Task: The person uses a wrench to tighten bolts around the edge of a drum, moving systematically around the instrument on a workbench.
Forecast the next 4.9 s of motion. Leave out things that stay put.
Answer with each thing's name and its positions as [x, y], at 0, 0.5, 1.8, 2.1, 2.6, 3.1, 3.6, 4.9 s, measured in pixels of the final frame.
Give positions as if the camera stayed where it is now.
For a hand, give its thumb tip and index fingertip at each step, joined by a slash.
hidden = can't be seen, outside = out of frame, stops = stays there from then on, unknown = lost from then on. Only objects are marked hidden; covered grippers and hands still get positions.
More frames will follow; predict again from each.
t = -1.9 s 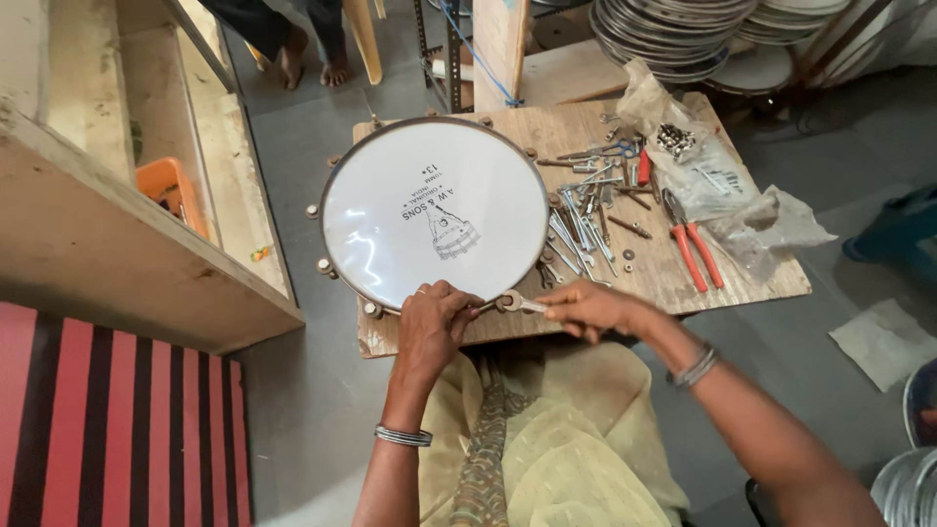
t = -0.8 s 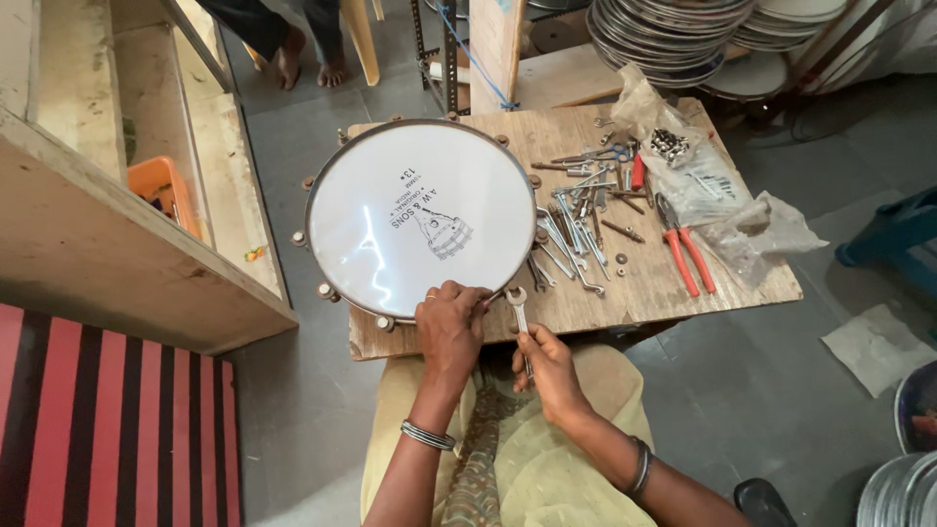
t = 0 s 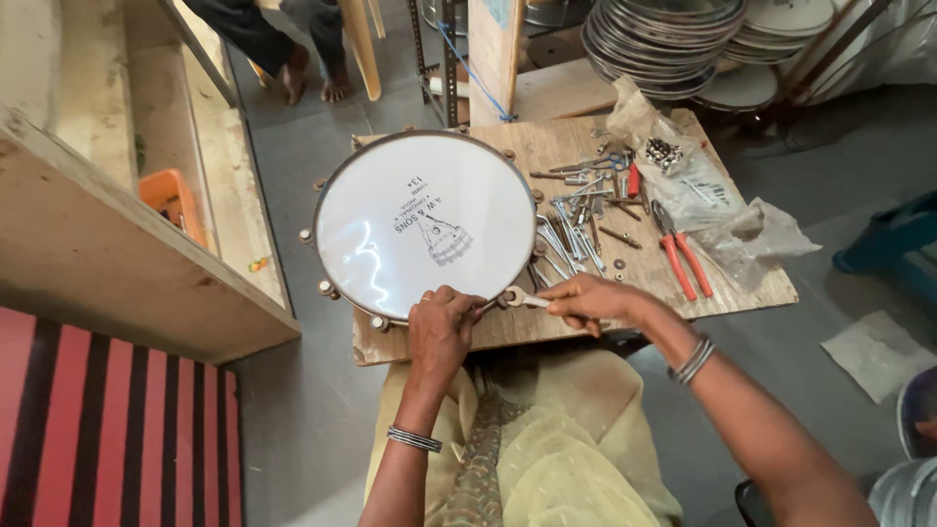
silver open-ended wrench: [550, 306] [559, 297] [520, 338] [541, 315] [561, 273] [550, 332] [540, 325] [530, 353]
left hand: [478, 310]/[481, 302] [478, 311]/[481, 304] [472, 314]/[477, 304] [467, 315]/[474, 306] [457, 325]/[455, 315] [502, 299]/[508, 286] [503, 301]/[508, 288] [482, 315]/[485, 306]
right hand: [550, 309]/[534, 300] [559, 305]/[548, 287] [520, 338]/[506, 329] [540, 318]/[527, 308] [562, 285]/[548, 262] [549, 332]/[536, 332] [539, 326]/[524, 318] [529, 354]/[517, 357]

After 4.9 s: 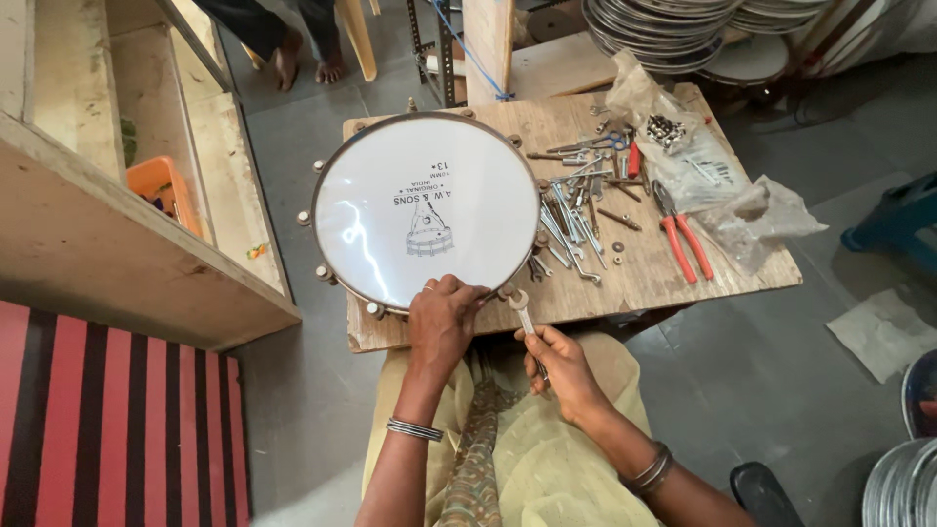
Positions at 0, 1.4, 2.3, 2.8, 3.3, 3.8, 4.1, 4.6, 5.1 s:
silver open-ended wrench: [531, 337] [543, 338] [518, 336] [540, 331] [539, 294] [558, 315] [548, 323] [524, 343] [507, 348]
left hand: [481, 300]/[484, 291] [474, 308]/[477, 299] [480, 297]/[484, 287] [473, 306]/[475, 299] [474, 310]/[480, 298] [488, 314]/[486, 305] [486, 310]/[478, 304] [464, 311]/[462, 294] [452, 308]/[458, 299]
right hand: [530, 339]/[518, 341] [538, 337]/[526, 338] [515, 337]/[502, 340] [536, 325]/[524, 323] [532, 308]/[524, 291] [556, 318]/[540, 311] [546, 324]/[529, 322] [526, 345]/[512, 350] [506, 350]/[493, 352]

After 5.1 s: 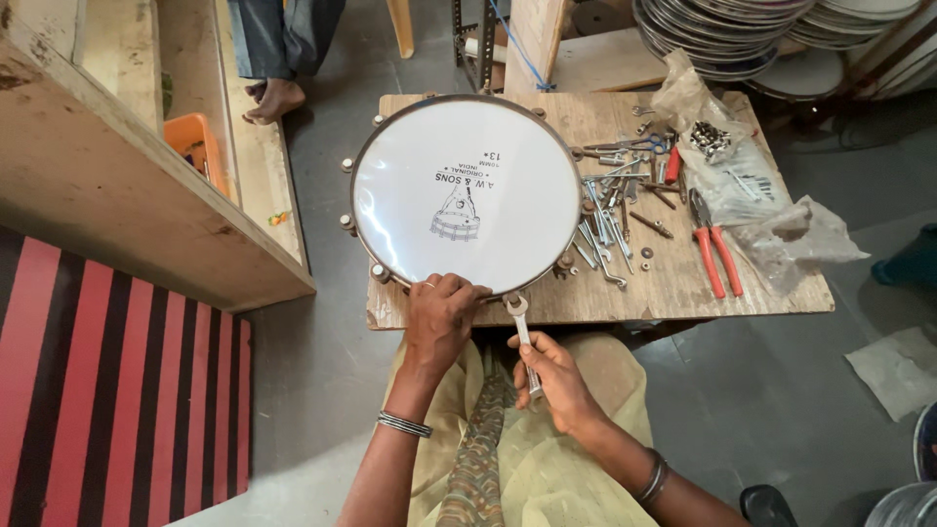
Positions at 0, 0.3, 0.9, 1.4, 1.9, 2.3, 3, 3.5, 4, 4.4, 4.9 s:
silver open-ended wrench: [526, 346] [512, 348] [546, 323] [549, 307] [549, 335] [543, 328] [561, 274] [544, 337] [530, 330] [566, 310] [560, 295]
left hand: [478, 300]/[486, 292] [483, 301]/[489, 294] [473, 308]/[475, 303] [472, 302]/[478, 296] [500, 292]/[510, 281] [503, 290]/[513, 281] [503, 293]/[508, 285] [501, 290]/[507, 283] [498, 291]/[504, 281] [499, 291]/[504, 285] [503, 295]/[512, 281]
right hand: [525, 348]/[511, 348] [512, 343]/[498, 339] [547, 323]/[532, 315] [555, 319]/[554, 316] [546, 338]/[532, 334] [543, 329]/[529, 323] [566, 288]/[556, 275] [542, 340]/[529, 336] [527, 329]/[515, 323] [565, 309]/[552, 296] [561, 300]/[552, 280]

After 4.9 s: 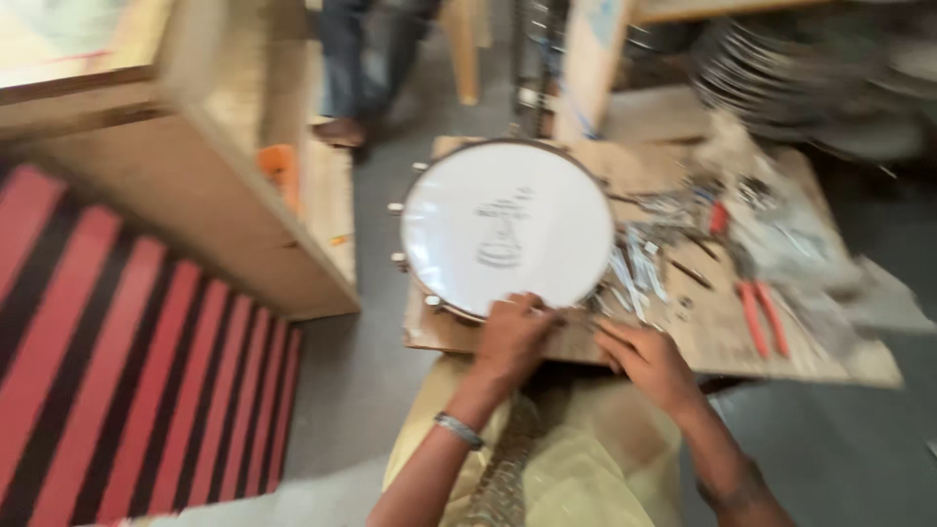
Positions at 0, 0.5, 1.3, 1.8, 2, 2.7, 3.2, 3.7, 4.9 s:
white-headed drum with metal rim: [508, 231] [520, 226] stops
silver open-ended wrench: [605, 337] [632, 362] stops
left hand: [548, 328]/[558, 316] [575, 321]/[572, 308] [578, 321]/[578, 311] stops
right hand: [606, 342]/[598, 321] [622, 363]/[614, 351] [619, 358]/[612, 348] stops

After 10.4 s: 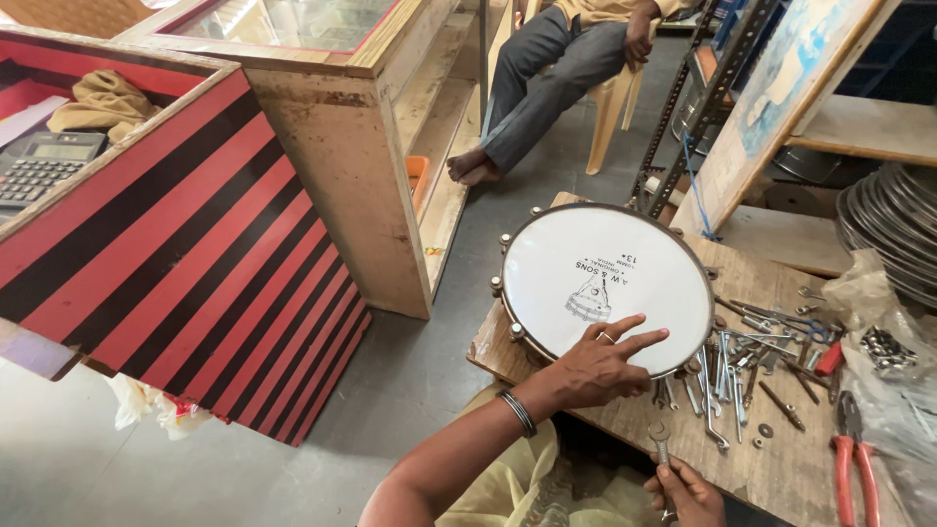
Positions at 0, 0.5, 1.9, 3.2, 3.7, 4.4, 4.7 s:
silver open-ended wrench: [665, 470] [662, 471] [659, 470] [670, 475] [652, 454] [647, 452] [673, 457]
left hand: [634, 399]/[636, 387] [639, 400]/[639, 382] [641, 400]/[633, 378] [612, 396]/[622, 376] [624, 391]/[631, 385] [621, 399]/[623, 394] [601, 403]/[606, 402]
right hand: [657, 464]/[651, 454] [656, 464]/[649, 452] [655, 463]/[647, 454] [672, 477]/[661, 460] [653, 454]/[646, 435] [647, 448]/[642, 429] [668, 442]/[650, 421]

